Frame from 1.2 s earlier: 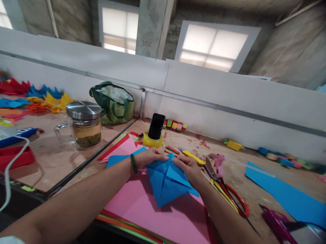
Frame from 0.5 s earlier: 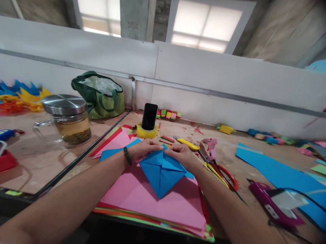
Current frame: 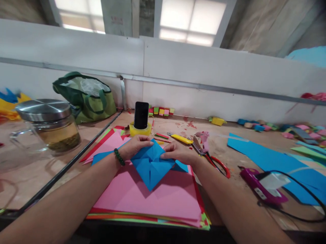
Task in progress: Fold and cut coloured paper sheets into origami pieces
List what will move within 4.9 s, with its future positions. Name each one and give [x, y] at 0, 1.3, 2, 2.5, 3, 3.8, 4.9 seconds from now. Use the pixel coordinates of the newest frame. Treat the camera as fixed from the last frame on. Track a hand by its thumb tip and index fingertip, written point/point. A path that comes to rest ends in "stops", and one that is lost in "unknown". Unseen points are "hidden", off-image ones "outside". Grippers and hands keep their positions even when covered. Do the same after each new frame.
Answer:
folded blue origami paper: [151, 165] [157, 172] [157, 171] [152, 164] [162, 190] [157, 187] [161, 182]
left hand: [156, 144]/[151, 145] [160, 147]/[155, 153] [159, 148]/[155, 154] [156, 141]/[156, 136] [148, 212]/[159, 205] [151, 225]/[155, 206] [144, 224]/[156, 208]
right hand: [160, 158]/[166, 161] [158, 154]/[172, 158] [158, 153]/[169, 158] [160, 162]/[168, 167] [181, 200]/[178, 192] [167, 192]/[171, 194] [166, 188]/[171, 191]

